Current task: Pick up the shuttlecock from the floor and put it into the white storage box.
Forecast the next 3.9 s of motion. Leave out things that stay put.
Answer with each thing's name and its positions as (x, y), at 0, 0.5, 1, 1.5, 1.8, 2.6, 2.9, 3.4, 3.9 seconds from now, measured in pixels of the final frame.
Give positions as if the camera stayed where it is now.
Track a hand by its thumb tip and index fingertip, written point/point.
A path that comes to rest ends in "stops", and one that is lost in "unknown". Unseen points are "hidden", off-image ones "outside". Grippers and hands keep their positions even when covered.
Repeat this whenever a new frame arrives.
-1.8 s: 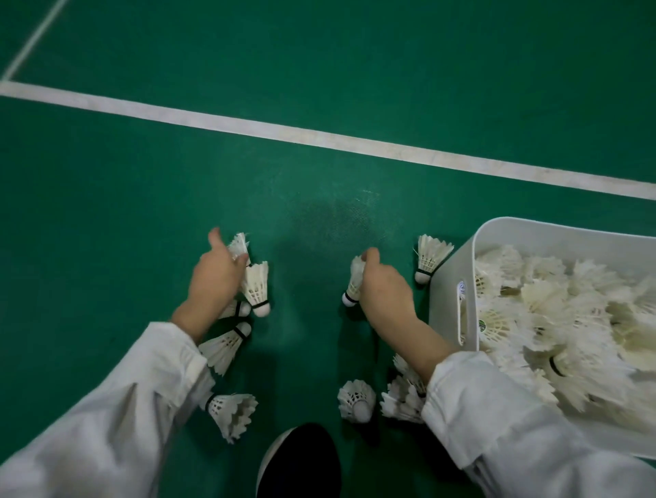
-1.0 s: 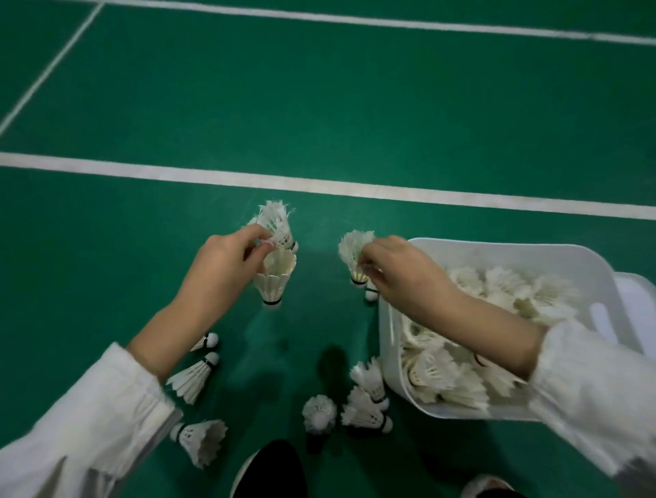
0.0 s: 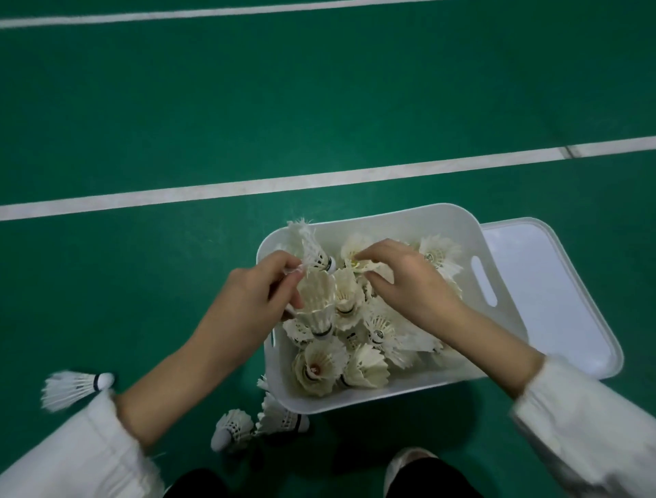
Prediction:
frayed white shuttlecock: (310, 246) (325, 243) (392, 360) (373, 369) hidden hidden hidden hidden hidden
white shuttlecock: (317, 300) (345, 296) (437, 268) (406, 264) (385, 273) (379, 269) (379, 269) hidden hidden
white shuttlecock: (97, 495) (97, 495) (97, 495) (97, 495) (97, 495) (97, 495) (97, 495) (113, 485) (103, 452)
white shuttlecock: (233, 429) (233, 429) (233, 429) (233, 429) (233, 429) (233, 429) (233, 429) (194, 414) (150, 397)
left hand: (302, 275)/(305, 279) (324, 269)/(334, 272) (386, 370)/(387, 364) (364, 366)/(374, 353) (346, 337)/(346, 331) (143, 391)/(151, 384) (78, 443)/(87, 438) (98, 497)/(92, 492) (79, 445)/(81, 446)
right hand: (364, 267)/(353, 248) (336, 324)/(343, 255) (423, 287)/(441, 242) (401, 282)/(406, 282) (386, 296)/(390, 293) (198, 389)/(190, 379) (184, 428)/(204, 398) (215, 442)/(213, 407) (135, 397)/(163, 389)

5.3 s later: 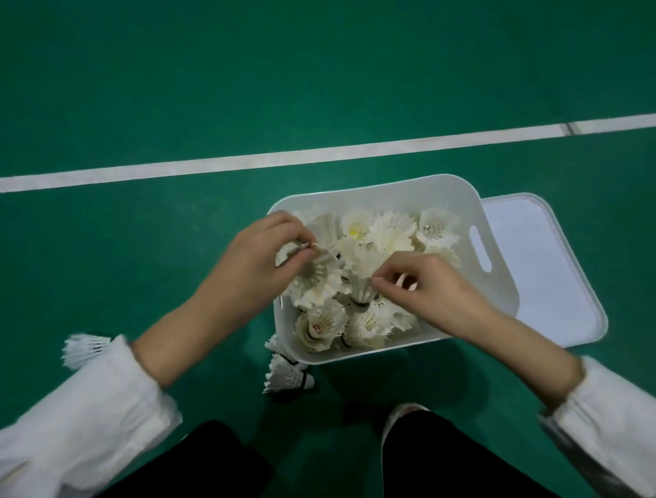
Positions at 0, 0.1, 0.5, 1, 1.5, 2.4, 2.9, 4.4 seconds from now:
white shuttlecock: (314, 279) (307, 281) (302, 286) (327, 293) (378, 306) (347, 319) stops
white shuttlecock: (363, 279) (358, 289) (345, 303) (357, 318) hidden hidden hidden hidden
white shuttlecock: (322, 232) (316, 235) (312, 239) (348, 253) (401, 269) (319, 231) (316, 210) (327, 218)
white shuttlecock: (86, 349) (86, 349) (86, 349) (86, 349) (86, 349) (86, 349) (86, 349) (183, 221)
white shuttlecock: (279, 347) (279, 347) (279, 347) (279, 347) (279, 347) (279, 347) (279, 347) (227, 287)
left hand: (314, 251)/(312, 247) (306, 254)/(305, 250) (304, 261)/(304, 257) (337, 266)/(335, 264) (404, 276)/(396, 273) (307, 211)/(302, 219) (136, 321)/(137, 322) (176, 242)/(173, 235)
right hand: (370, 278)/(370, 287) (364, 295)/(364, 302) (352, 317)/(351, 320) (379, 272)/(378, 253) (407, 271)/(406, 258) (325, 250)/(324, 247) (315, 227)/(319, 224) (261, 319)/(251, 311)

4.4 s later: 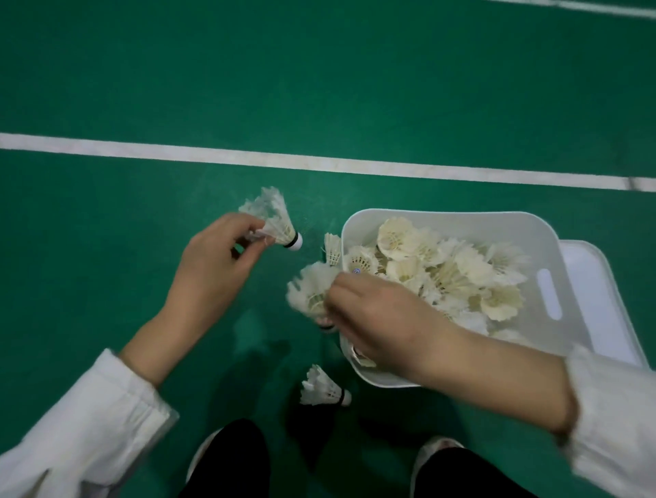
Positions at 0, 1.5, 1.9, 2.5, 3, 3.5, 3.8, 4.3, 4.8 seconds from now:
white shuttlecock: (273, 218) (367, 256) stops
white shuttlecock: (315, 294) (435, 245) stops
white shuttlecock: (324, 388) (324, 388) (324, 388) (280, 312) (264, 273) (253, 261) (288, 237) (435, 282) (394, 286)
white shuttlecock: (333, 249) (333, 249) (333, 249) (333, 249) (348, 245) (283, 229) (365, 222) (472, 308) (452, 310)
left hand: (268, 238)/(265, 231) (383, 262)/(372, 254) (314, 318)/(296, 331) (284, 326)/(285, 325) (259, 280)/(258, 276) (252, 275)/(250, 272) (289, 246)/(281, 242) (436, 298)/(414, 301) (381, 303)/(373, 310)
right hand: (344, 332)/(340, 323) (441, 257)/(435, 258) (433, 266)/(423, 258) (288, 298)/(285, 288) (319, 256)/(338, 224) (301, 237)/(294, 231) (369, 235)/(375, 239) (483, 326)/(469, 321) (460, 323)/(449, 315)

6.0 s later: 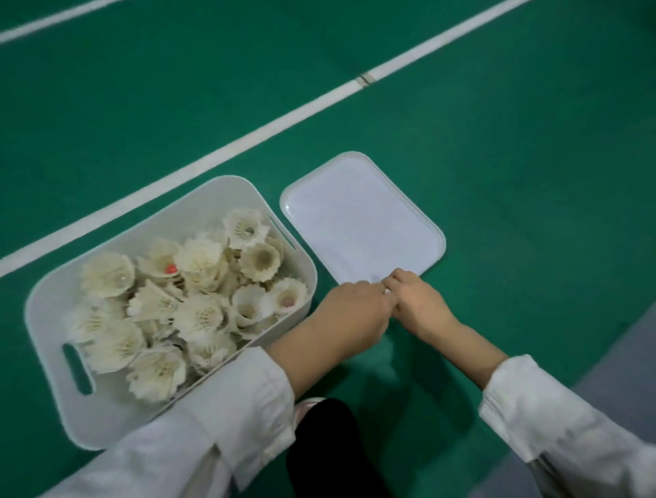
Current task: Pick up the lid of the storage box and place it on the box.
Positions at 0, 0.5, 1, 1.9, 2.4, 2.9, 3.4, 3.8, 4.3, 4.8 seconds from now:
white storage box lid: (363, 221) (362, 221) (392, 163) (199, 283) (200, 278) (200, 289) (201, 291) (216, 291) stops
left hand: (386, 301)/(390, 294) (356, 321)/(365, 298) (343, 168)/(329, 178) (42, 373)/(44, 378) (41, 377)/(77, 382) (68, 391)/(65, 375) (66, 387)/(58, 378) (17, 299)/(33, 292) (41, 274)/(63, 282) (46, 271)/(62, 272)
right hand: (386, 296)/(383, 287) (394, 302)/(384, 301) (401, 180)/(398, 143) (257, 229)/(277, 237) (257, 224)/(276, 236) (263, 226)/(280, 247) (267, 227)/(282, 242) (228, 186)/(253, 182) (224, 169)/(240, 192) (167, 203)/(183, 197)

